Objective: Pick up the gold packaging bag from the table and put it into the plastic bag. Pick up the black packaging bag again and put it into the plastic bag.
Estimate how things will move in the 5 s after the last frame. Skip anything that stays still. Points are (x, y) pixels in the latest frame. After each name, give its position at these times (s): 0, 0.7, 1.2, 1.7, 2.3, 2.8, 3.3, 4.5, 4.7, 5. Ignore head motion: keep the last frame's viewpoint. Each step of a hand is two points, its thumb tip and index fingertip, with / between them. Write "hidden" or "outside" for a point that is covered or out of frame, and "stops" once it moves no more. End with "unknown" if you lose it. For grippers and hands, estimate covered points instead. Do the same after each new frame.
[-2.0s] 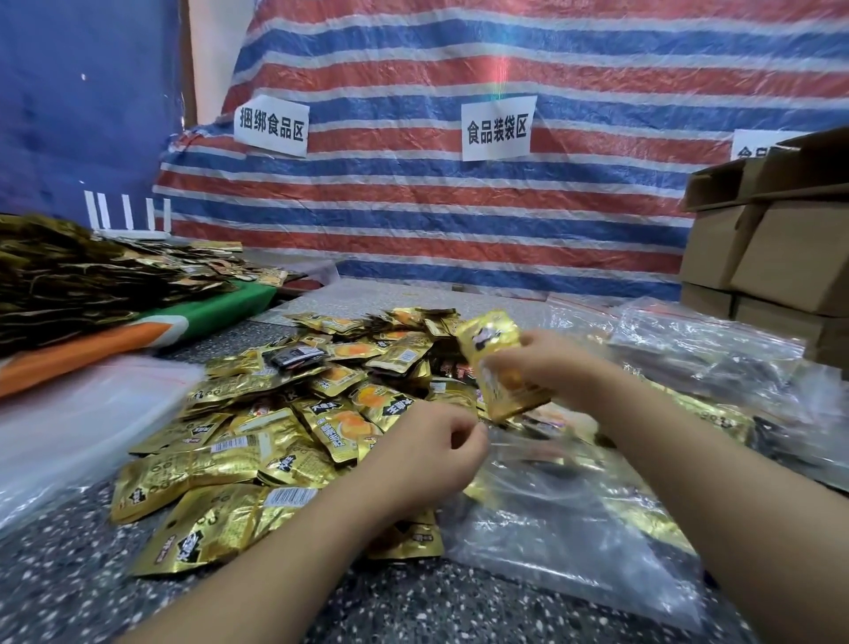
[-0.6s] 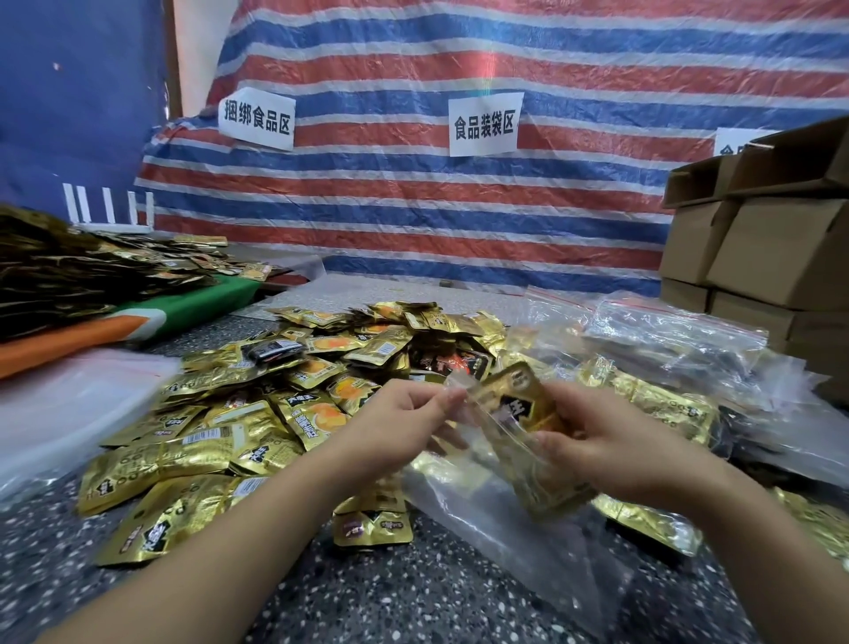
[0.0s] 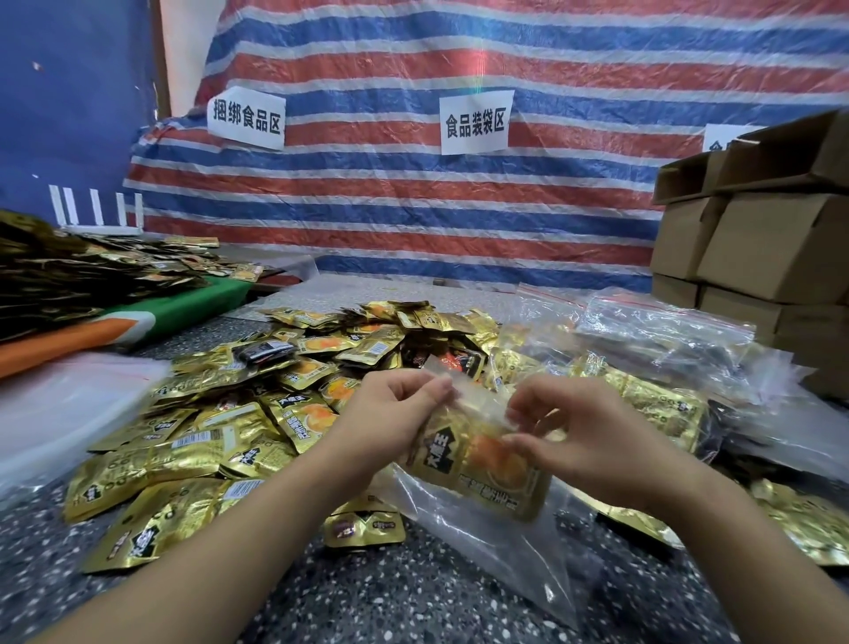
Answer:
transparent zip plastic bag: (494, 494) (476, 470) (483, 467) (471, 468) (462, 481) (474, 465) (471, 468) stops
gold snack packet: (480, 462) (476, 522) (477, 524) (477, 520) (472, 521) (470, 516) (471, 520) stops
black snack packet: (443, 355) (443, 355) (443, 355) hidden hidden (515, 314) (564, 335) (545, 352) (523, 389) (513, 386)
left hand: (449, 377)/(464, 405) (451, 348)/(471, 384) (460, 394)/(472, 417) (448, 380)/(460, 404) (439, 395)/(453, 417) (448, 395)/(457, 424) (448, 390)/(448, 410) (448, 387)/(448, 404) (445, 381)/(450, 404) (443, 366)/(453, 400)
right hand: (498, 439)/(511, 432) (521, 390)/(519, 389) (520, 350)/(519, 383) (418, 346)/(377, 326) (352, 344)/(349, 342) (531, 296)/(509, 308) (571, 329)/(556, 323) (552, 354)/(544, 341) (522, 392)/(513, 368) (511, 394)/(505, 353)

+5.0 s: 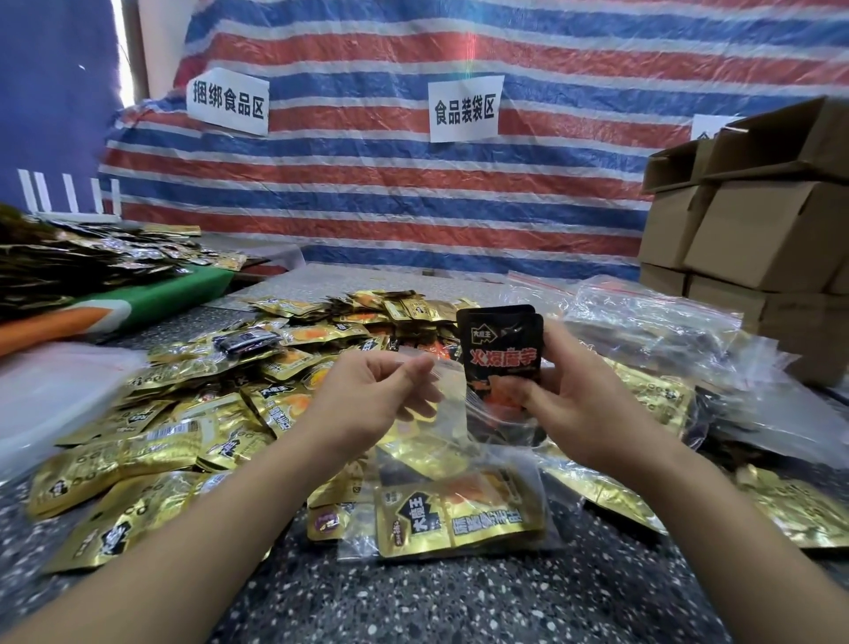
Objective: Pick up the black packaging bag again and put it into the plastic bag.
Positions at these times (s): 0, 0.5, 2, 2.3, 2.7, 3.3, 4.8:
transparent zip plastic bag: (458, 462) (458, 463) (443, 457) (439, 448) (476, 418) (467, 415) (453, 435)
gold snack packet: (459, 514) (461, 512) (443, 519) (438, 508) (477, 501) (453, 522) (457, 505)
black snack packet: (501, 372) (490, 391) (449, 429) (434, 423) (474, 419) (457, 476) (451, 464)
left hand: (430, 353)/(440, 388) (430, 349)/(444, 384) (417, 345)/(429, 367) (395, 326)/(409, 349) (431, 350)/(447, 368) (413, 323)/(440, 332) (380, 330)/(400, 343)
right hand: (500, 381)/(494, 339) (498, 388)/(466, 342) (486, 385)/(488, 350) (485, 383)/(476, 397) (533, 332)/(518, 339) (534, 337)/(512, 343) (391, 328)/(393, 335)

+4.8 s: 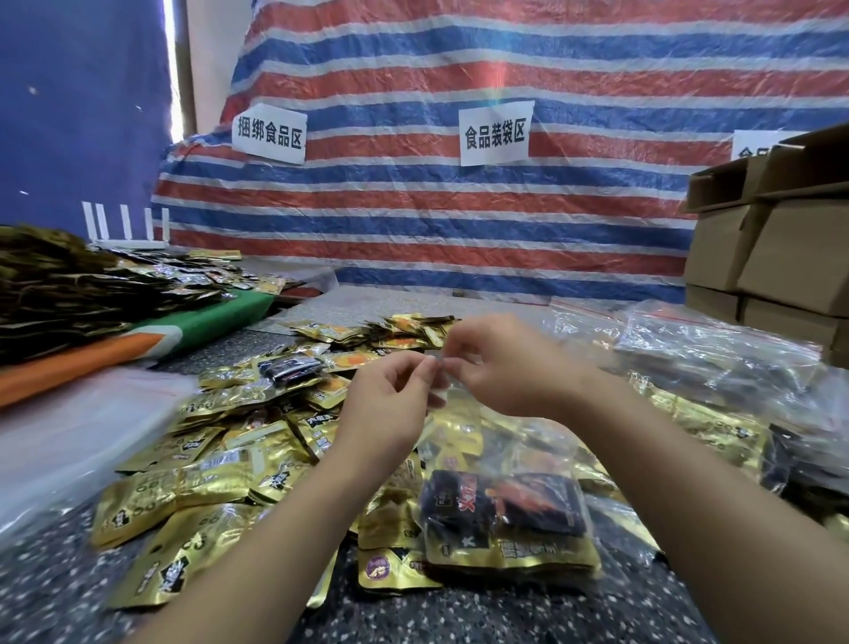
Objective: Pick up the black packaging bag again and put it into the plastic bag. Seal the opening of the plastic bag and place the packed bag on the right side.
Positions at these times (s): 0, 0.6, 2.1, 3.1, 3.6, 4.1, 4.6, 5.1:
transparent zip plastic bag: (504, 471) (498, 476) (499, 465) (519, 464) (524, 466) (488, 436) (512, 419) (590, 354)
gold snack packet: (511, 548) (507, 546) (503, 549) (513, 557) (527, 567) (490, 536) (516, 481) (574, 390)
black snack packet: (504, 505) (498, 504) (495, 502) (509, 502) (522, 510) (477, 476) (508, 419) (593, 341)
left hand: (426, 360)/(447, 374) (430, 362)/(440, 371) (424, 353)/(438, 373) (451, 361)/(456, 388) (470, 410)/(477, 432) (420, 362)/(432, 381) (492, 442)/(467, 376) (477, 390)/(437, 353)
right hand: (439, 359)/(440, 365) (432, 361)/(435, 373) (536, 366)/(551, 379) (603, 340)/(598, 356) (565, 416)/(577, 433) (514, 502)/(508, 455) (550, 407)/(541, 421) (607, 379)/(614, 361)

